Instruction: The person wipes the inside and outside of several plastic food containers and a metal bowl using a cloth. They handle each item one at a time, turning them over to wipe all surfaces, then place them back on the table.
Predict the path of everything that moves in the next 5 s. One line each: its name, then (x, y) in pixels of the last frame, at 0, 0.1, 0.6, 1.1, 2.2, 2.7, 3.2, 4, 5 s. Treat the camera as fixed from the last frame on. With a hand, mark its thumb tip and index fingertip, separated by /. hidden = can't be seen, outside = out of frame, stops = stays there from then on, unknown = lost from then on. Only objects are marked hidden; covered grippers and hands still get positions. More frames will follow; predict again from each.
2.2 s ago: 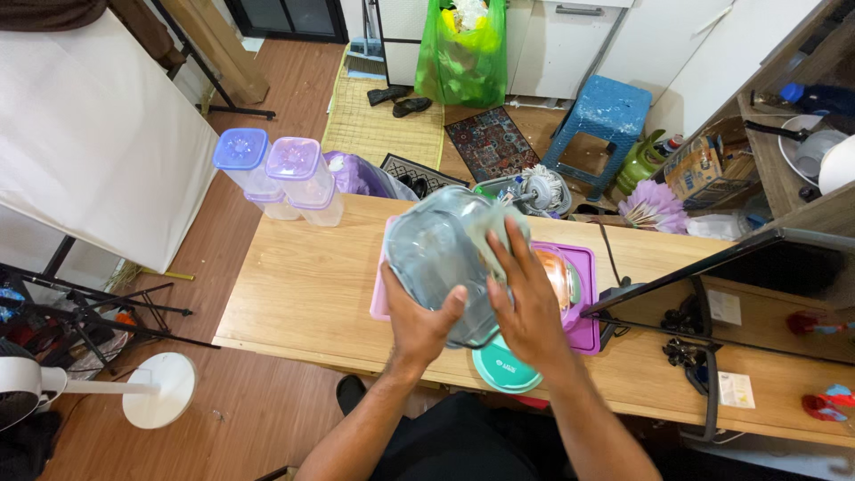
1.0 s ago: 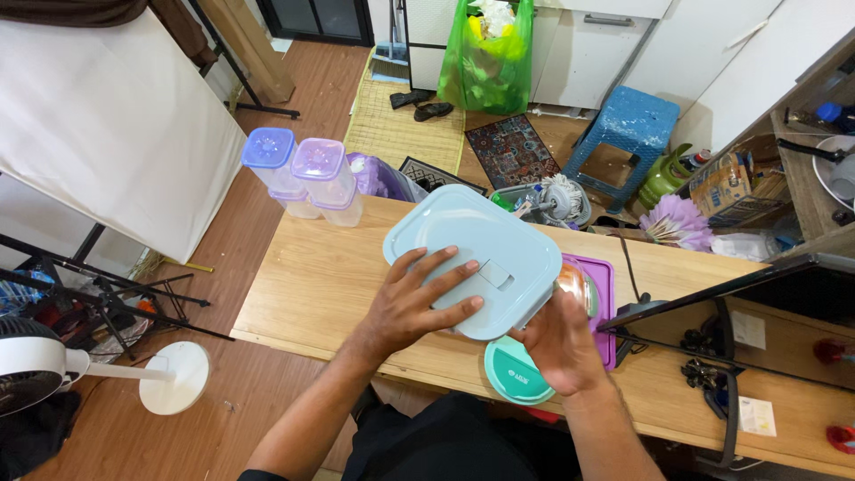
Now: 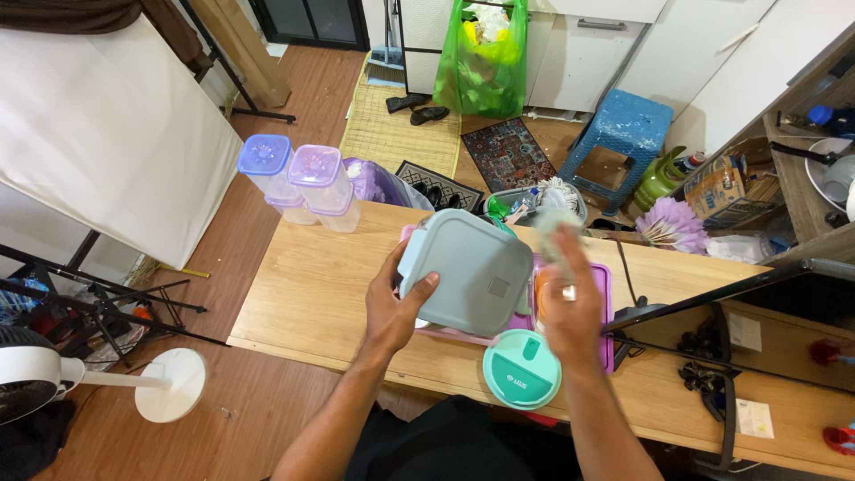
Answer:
food container with light blue lid: (466, 273) (455, 268) (466, 267) (449, 265) (359, 257) (284, 252) (293, 249) (306, 249) (286, 245)
grey-green cloth: (554, 227) (469, 242) (446, 245) (445, 260) (541, 316) stops
left hand: (434, 279)/(412, 244) (438, 277)/(417, 245) (396, 262)/(416, 257) (382, 264)/(395, 260) (273, 256)/(303, 256) (198, 254)/(238, 254) (236, 242)/(252, 259) (250, 242)/(263, 249) (230, 244)/(216, 239)
right hand: (550, 267)/(564, 232) (472, 288)/(465, 251) (436, 300)/(422, 256) (436, 309)/(428, 269) (394, 276)/(412, 246) (296, 267)/(316, 240) (290, 263)/(316, 245) (307, 260)/(332, 244) (298, 264)/(327, 241)

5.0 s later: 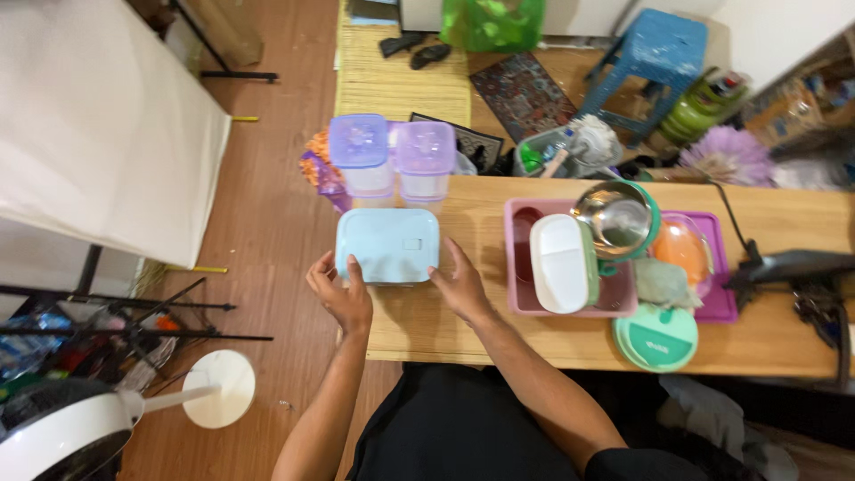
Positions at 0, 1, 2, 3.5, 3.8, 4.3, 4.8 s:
grey-green cloth: (663, 283) (663, 283) (657, 271) (666, 226) (673, 205) (661, 230) (638, 207)
green oval lunch box: (585, 263) (617, 247) (598, 251) (660, 265) (677, 268) (646, 271) (668, 272)
white divided insert tray: (558, 263) (591, 240) (578, 245) (631, 257) (639, 258) (619, 254) (637, 260)
left hand: (352, 258)/(331, 255) (642, 265)/(615, 236) (638, 271)/(570, 247) (714, 321)/(637, 251) (709, 327)/(631, 248) (695, 316)/(612, 252) (711, 329)/(634, 253)
right hand: (428, 268)/(448, 236) (694, 280)/(699, 254) (709, 286)/(718, 253) (749, 280)/(751, 241) (780, 218)/(753, 192) (738, 259)/(753, 224) (729, 223)/(699, 193)

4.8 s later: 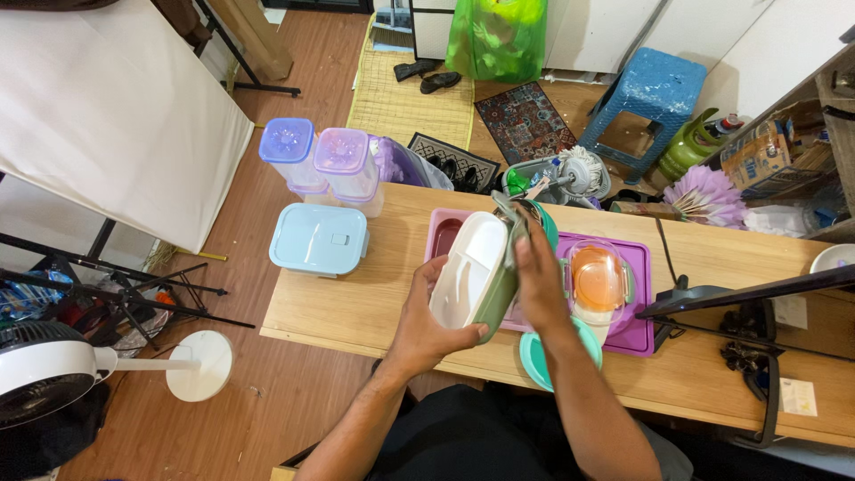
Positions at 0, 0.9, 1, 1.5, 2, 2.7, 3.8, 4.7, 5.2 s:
grey-green cloth: (512, 227) (519, 242) (524, 237) (515, 284) (522, 242) (503, 258) (460, 277) (458, 281) (439, 250)
green oval lunch box: (492, 283) (489, 273) (489, 275) (489, 262) (451, 267) (447, 271) (427, 225) (435, 214) (422, 216)
white divided insert tray: (469, 270) (467, 259) (471, 261) (484, 254) (470, 267) (471, 274) (453, 220) (461, 216) (445, 211)
left hand: (482, 331)/(442, 259) (486, 322)/(439, 250) (487, 322)/(433, 250) (490, 320)/(444, 250) (449, 297)/(416, 232) (453, 304)/(420, 240) (439, 268)/(387, 213) (441, 255)/(392, 205) (427, 246)/(392, 194)
right hand: (523, 240)/(523, 214) (514, 266)/(531, 214) (530, 245)/(527, 205) (506, 276)/(500, 257) (521, 265)/(528, 226) (518, 250)/(502, 237) (480, 307)/(462, 272) (465, 291)/(457, 269) (454, 276)/(456, 239)

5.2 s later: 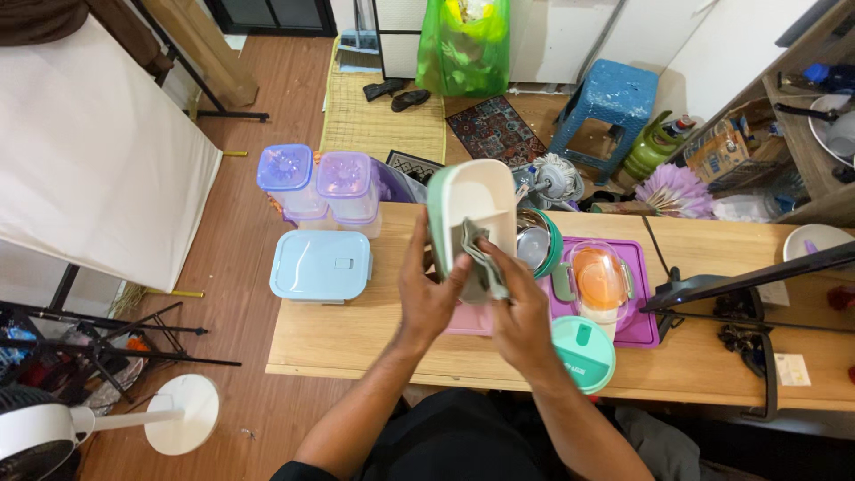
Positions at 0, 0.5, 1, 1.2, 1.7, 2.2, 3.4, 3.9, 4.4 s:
grey-green cloth: (481, 259) (429, 287) (445, 313) (504, 262) (433, 258) (422, 294) (495, 276) (525, 267) (530, 259)
green oval lunch box: (457, 227) (438, 243) (431, 251) (421, 262) (415, 279) (396, 241) (440, 272) (451, 282) (444, 281)
white divided insert tray: (480, 220) (453, 238) (442, 246) (441, 261) (441, 287) (420, 234) (465, 264) (492, 255) hidden
left hand: (466, 256)/(422, 208) (421, 281)/(422, 238) (414, 264)/(425, 246) (422, 274)/(417, 243) (426, 299)/(418, 251) (408, 266)/(387, 223) (448, 311)/(413, 244) (441, 299)/(418, 235) (450, 297)/(426, 242)
right hand: (493, 284)/(491, 247) (426, 326)/(425, 261) (436, 323)/(442, 298) (491, 275)/(505, 257) (448, 276)/(433, 236) (438, 318)/(421, 282) (467, 280)/(474, 269) (498, 273)/(505, 250) (514, 274)/(522, 256)

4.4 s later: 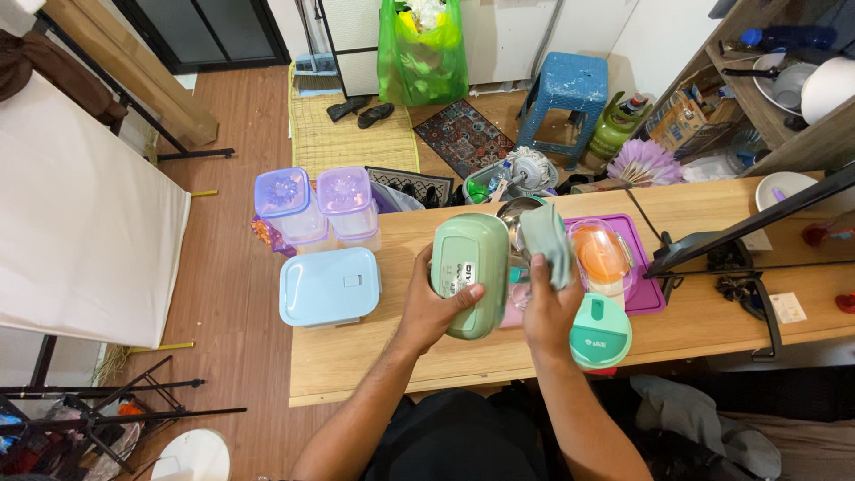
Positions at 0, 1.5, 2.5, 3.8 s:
grey-green cloth: (546, 240) (580, 253) (642, 229) (637, 279)
green oval lunch box: (469, 275) (479, 258) (520, 253) (545, 262)
white divided insert tray: hidden (546, 242) (629, 253) (618, 281)
left hand: (481, 288)/(441, 242) (489, 275)/(480, 247) (485, 264)/(524, 240) (519, 269)/(537, 258)
right hand: (535, 257)/(537, 239) (553, 264)/(559, 238) (635, 239)/(619, 223) (614, 282)/(621, 272)

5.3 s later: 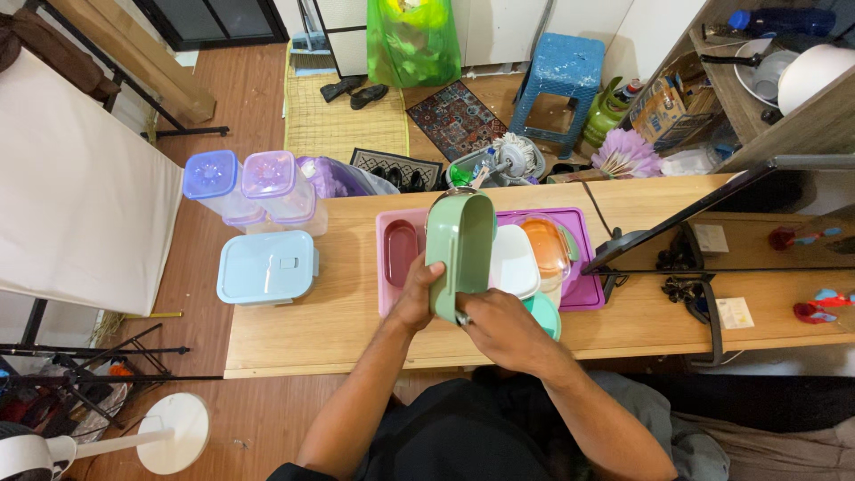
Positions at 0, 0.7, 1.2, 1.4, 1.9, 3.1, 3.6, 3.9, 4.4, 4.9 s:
grey-green cloth: (464, 317) (510, 292) (506, 285) (472, 290) (472, 289) (473, 296) (502, 271) (473, 299) (530, 268) (482, 253)
green oval lunch box: (460, 254) (465, 253) (464, 220) (447, 237) (456, 243) (453, 243) (466, 244) (446, 230) (484, 247) (439, 228)
left hand: (437, 266)/(458, 250) (464, 295)/(436, 220) (404, 239)/(400, 206) (408, 226)/(440, 220) (463, 282)/(432, 226) (460, 279)/(436, 230) (456, 292)/(431, 230) (433, 245)/(437, 229) (489, 296)/(445, 228) (399, 231)/(440, 220)
right hand: (473, 322)/(458, 305) (507, 256)/(486, 248) (486, 295)/(478, 269) (478, 301)/(455, 286) (476, 275)/(460, 231) (484, 282)/(464, 243) (474, 277)/(500, 214) (468, 310)/(463, 244) (545, 214)/(503, 205) (472, 293)/(469, 224)

